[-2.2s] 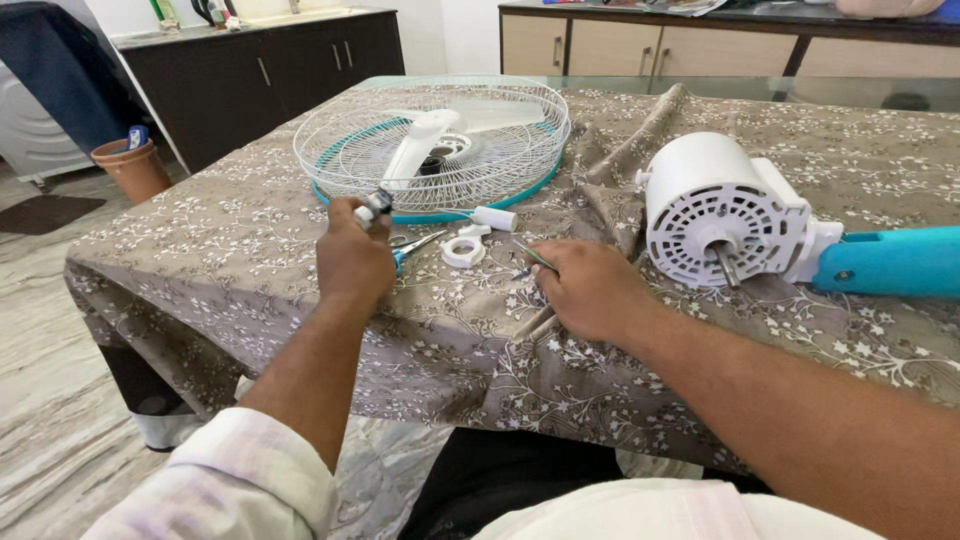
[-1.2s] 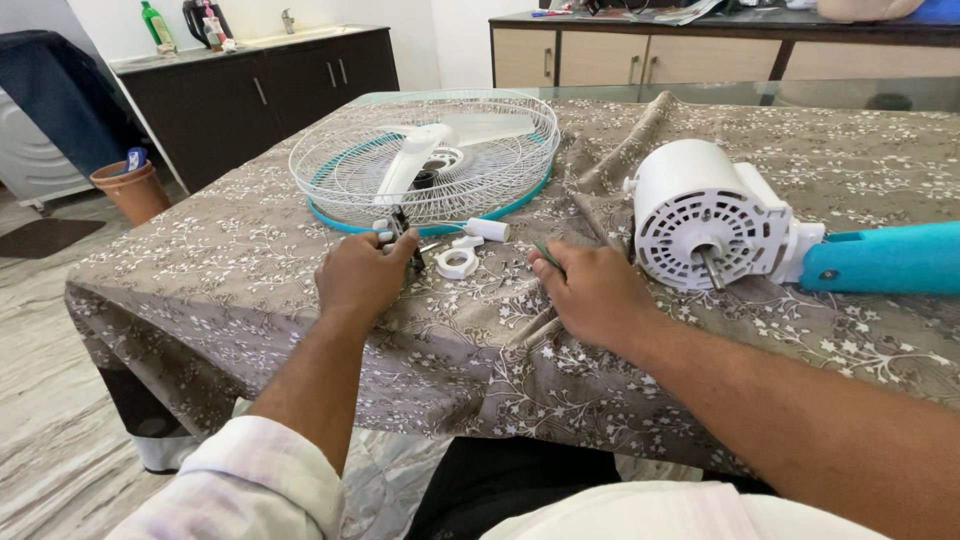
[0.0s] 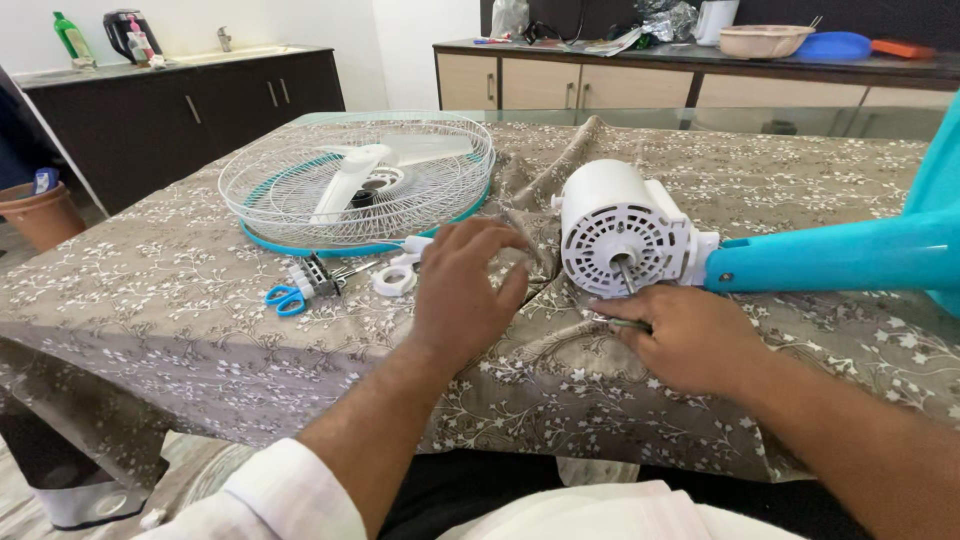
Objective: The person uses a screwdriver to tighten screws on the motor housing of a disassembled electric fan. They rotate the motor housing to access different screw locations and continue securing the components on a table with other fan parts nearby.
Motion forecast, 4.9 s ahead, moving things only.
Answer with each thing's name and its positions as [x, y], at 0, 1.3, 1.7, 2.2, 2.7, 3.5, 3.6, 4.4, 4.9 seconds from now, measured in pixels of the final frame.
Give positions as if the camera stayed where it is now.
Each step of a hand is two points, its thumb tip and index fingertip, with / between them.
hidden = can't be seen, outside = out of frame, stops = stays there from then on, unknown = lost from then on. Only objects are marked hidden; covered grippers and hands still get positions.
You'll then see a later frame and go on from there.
white fan motor housing on teal stand: [624, 233] [635, 229] [655, 218] [642, 226] [651, 218] [662, 222] [664, 221] [666, 229] [666, 230]
green screwdriver: [627, 321] [650, 302] [700, 276] [763, 263] [765, 257] [733, 159] [734, 149] [711, 181] [712, 190]
left hand: [523, 268]/[520, 247] [609, 269]/[639, 268] [643, 223]/[653, 213] [651, 132]/[652, 144] [638, 152]/[641, 158] [642, 176]/[641, 176] [644, 178]/[645, 175] [654, 179]/[651, 181] [658, 178]/[656, 176]
right hand: [617, 333]/[587, 303] [640, 316]/[656, 308] [685, 274]/[697, 269] [714, 262]/[725, 251] [700, 269]/[705, 270] [683, 184]/[694, 174] [691, 166]/[697, 153] [671, 211]/[683, 206] [679, 220]/[674, 193]

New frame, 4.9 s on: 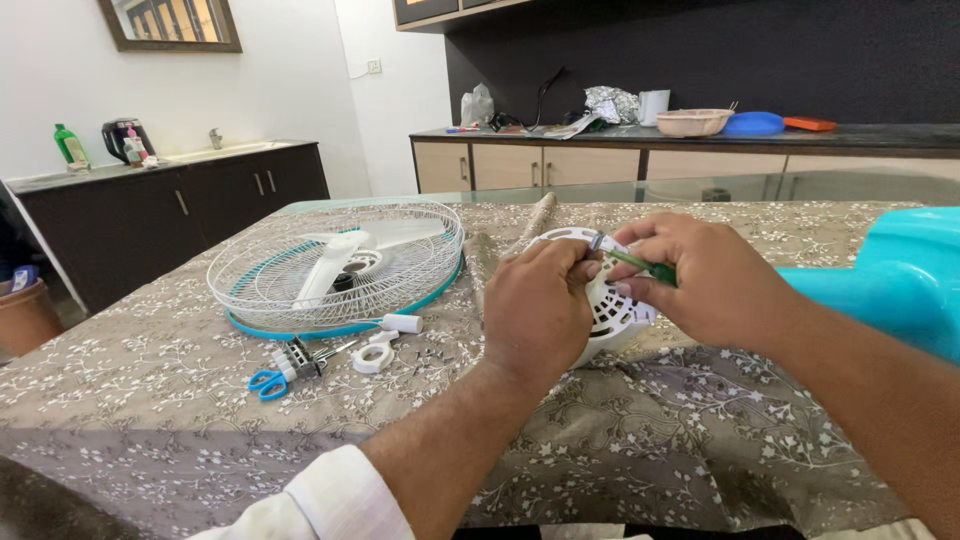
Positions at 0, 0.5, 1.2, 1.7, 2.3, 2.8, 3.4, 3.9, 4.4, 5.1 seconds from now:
green screwdriver: [639, 264] [630, 265] [679, 241] [707, 231] [673, 223] [679, 230] [669, 236] [639, 266] [643, 277] [643, 279]
left hand: [590, 259]/[590, 256] [592, 253]/[589, 254] [594, 256]/[590, 256] [594, 264]/[589, 257] [598, 279]/[594, 271] [593, 265]/[593, 255] stops
right hand: [615, 291]/[609, 268] [612, 272]/[618, 260] [640, 249]/[648, 254] [648, 258]/[639, 255] [652, 247]/[640, 253] [661, 258]/[640, 258] [642, 269]/[641, 264] [614, 294]/[631, 283] stops

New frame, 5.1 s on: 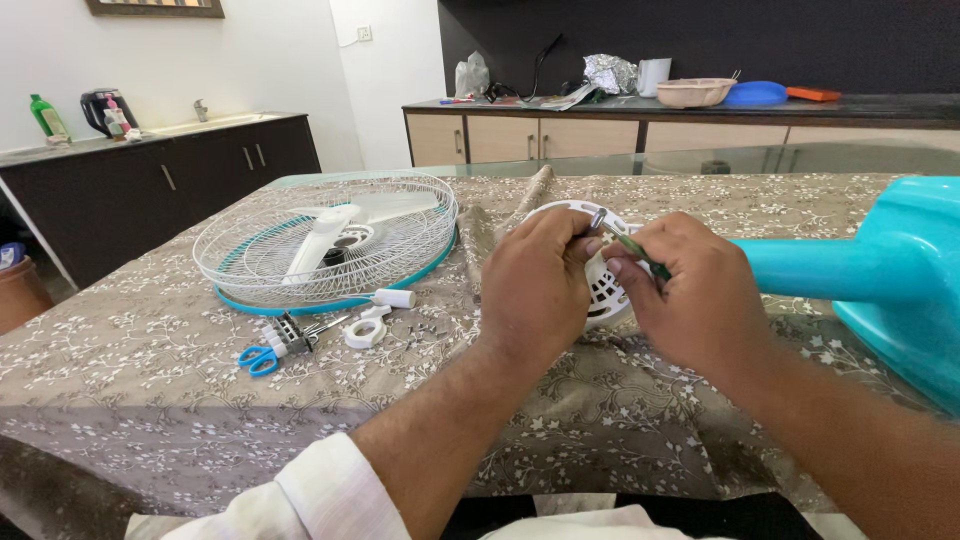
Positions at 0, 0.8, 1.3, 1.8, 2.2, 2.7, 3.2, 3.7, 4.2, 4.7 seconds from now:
white fan motor housing on teal stand: [602, 276] [593, 267] [584, 283] [584, 282] [574, 288] [571, 294] stops
green screwdriver: [636, 251] [649, 257] [653, 240] [647, 257] [709, 181] [700, 135] [655, 144] [648, 150] [646, 150] [641, 153]
left hand: [587, 237]/[586, 226] [599, 164]/[599, 164] [602, 174]/[600, 180] [599, 174]/[593, 178] [596, 175]/[589, 181] [599, 164]/[599, 182] [607, 164]/[602, 176] [605, 163]/[598, 181] stops
right hand: [609, 264]/[617, 252] [598, 300]/[619, 208] [610, 298]/[621, 220] [613, 313]/[615, 225] [709, 145]/[698, 170] [716, 149]/[679, 151] [640, 150]/[672, 87] [625, 163]/[664, 96] [623, 163]/[661, 95] [643, 121]/[661, 84]

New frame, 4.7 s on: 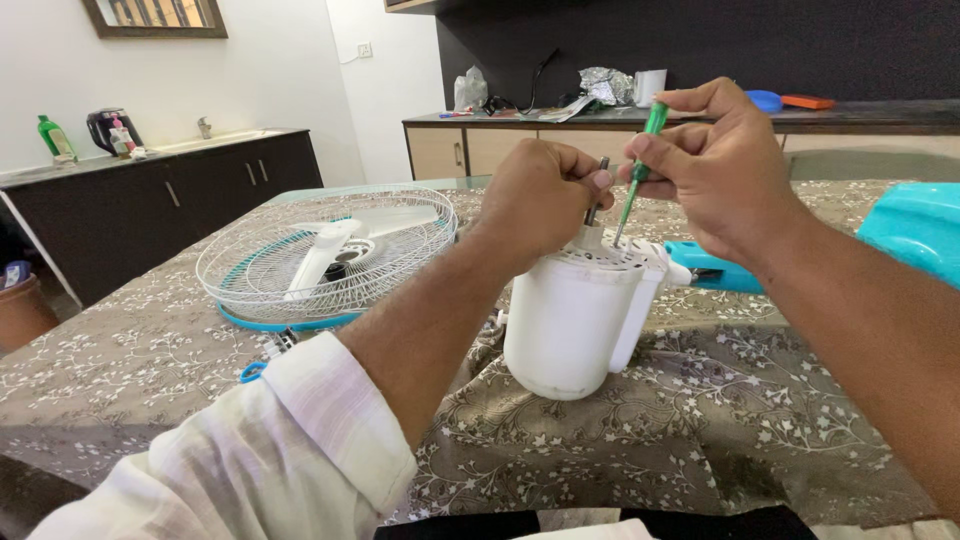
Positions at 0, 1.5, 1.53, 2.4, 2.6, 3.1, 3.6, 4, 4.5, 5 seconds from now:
green screwdriver: [641, 168] [662, 168] [662, 169] [659, 175] [653, 172] [638, 169] [640, 172] [633, 176] [632, 178] [644, 182]
right hand: [642, 137]/[660, 100] [672, 132]/[685, 111] [673, 133]/[684, 111] [657, 142]/[670, 122] [651, 136]/[658, 110] [650, 133]/[654, 110] [623, 154]/[643, 107] [630, 158]/[630, 117] [628, 155]/[623, 119] [630, 163]/[645, 118]

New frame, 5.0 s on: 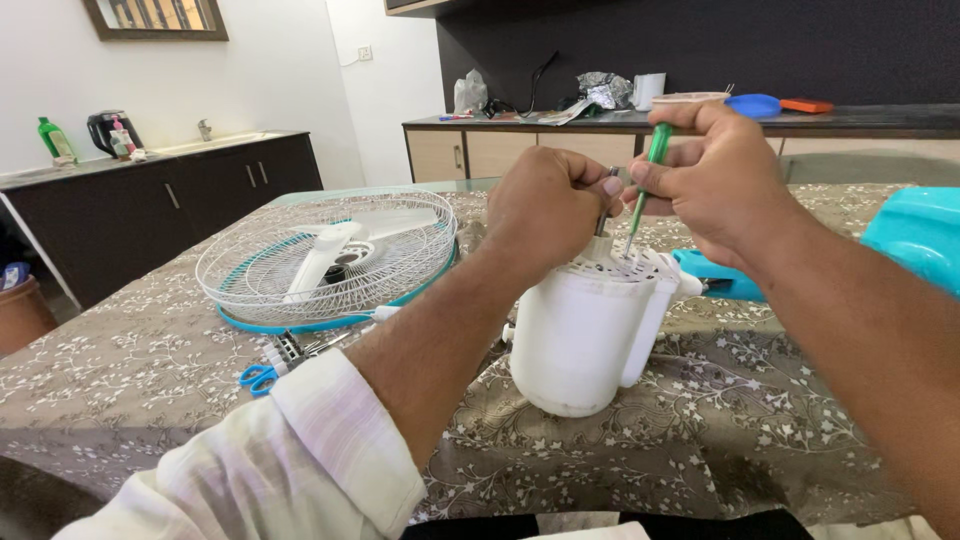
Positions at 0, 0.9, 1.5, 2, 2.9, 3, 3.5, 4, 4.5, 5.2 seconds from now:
right hand: [633, 164]/[648, 119] [637, 163]/[647, 120] [636, 175]/[661, 118] [631, 152]/[658, 111] [641, 159]/[644, 117] [638, 160]/[656, 115] [646, 162]/[670, 120] [639, 166]/[668, 120] [640, 158]/[662, 111] [645, 165]/[683, 127]

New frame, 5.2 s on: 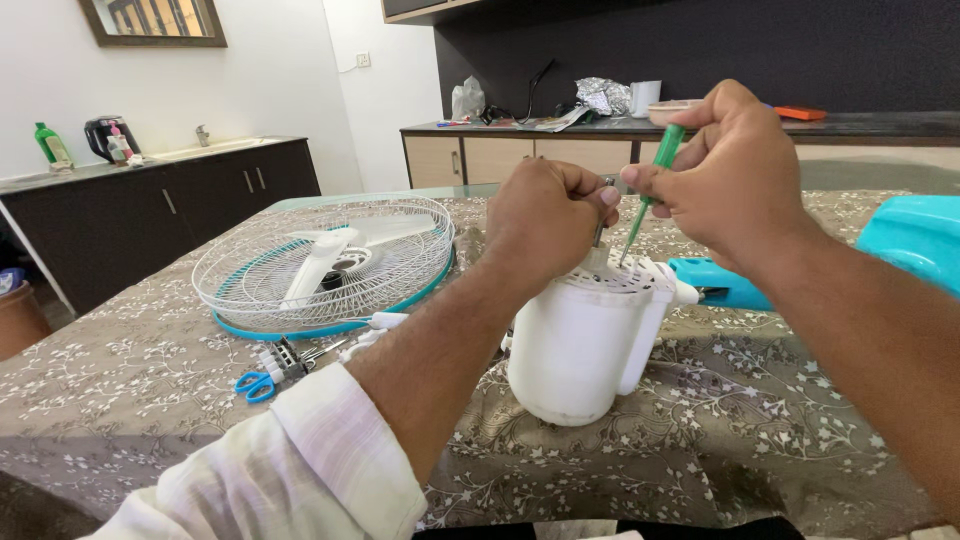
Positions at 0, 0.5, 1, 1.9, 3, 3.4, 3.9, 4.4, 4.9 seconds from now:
white fan motor housing on teal stand: [581, 337] [588, 341] [587, 333] [589, 334] [586, 333] [585, 333] [586, 335] [587, 335] [583, 316]
green screwdriver: [651, 189] [649, 192] [656, 194] [650, 194] [638, 203] [678, 190] [660, 193] [640, 188] [690, 180]
left hand: [618, 191]/[609, 217] [625, 194]/[616, 215] [627, 180]/[620, 203] [627, 182]/[622, 205] [621, 196]/[612, 217] [614, 197]/[610, 215] [615, 197]/[613, 212] [624, 194]/[620, 212] [620, 178]/[618, 195]
right hand: [639, 174]/[676, 137] [632, 177]/[658, 128] [661, 168]/[695, 127] [650, 173]/[680, 132] [632, 167]/[648, 129] [688, 152]/[705, 131] [666, 176]/[670, 133] [636, 152]/[648, 116] [698, 152]/[730, 115]

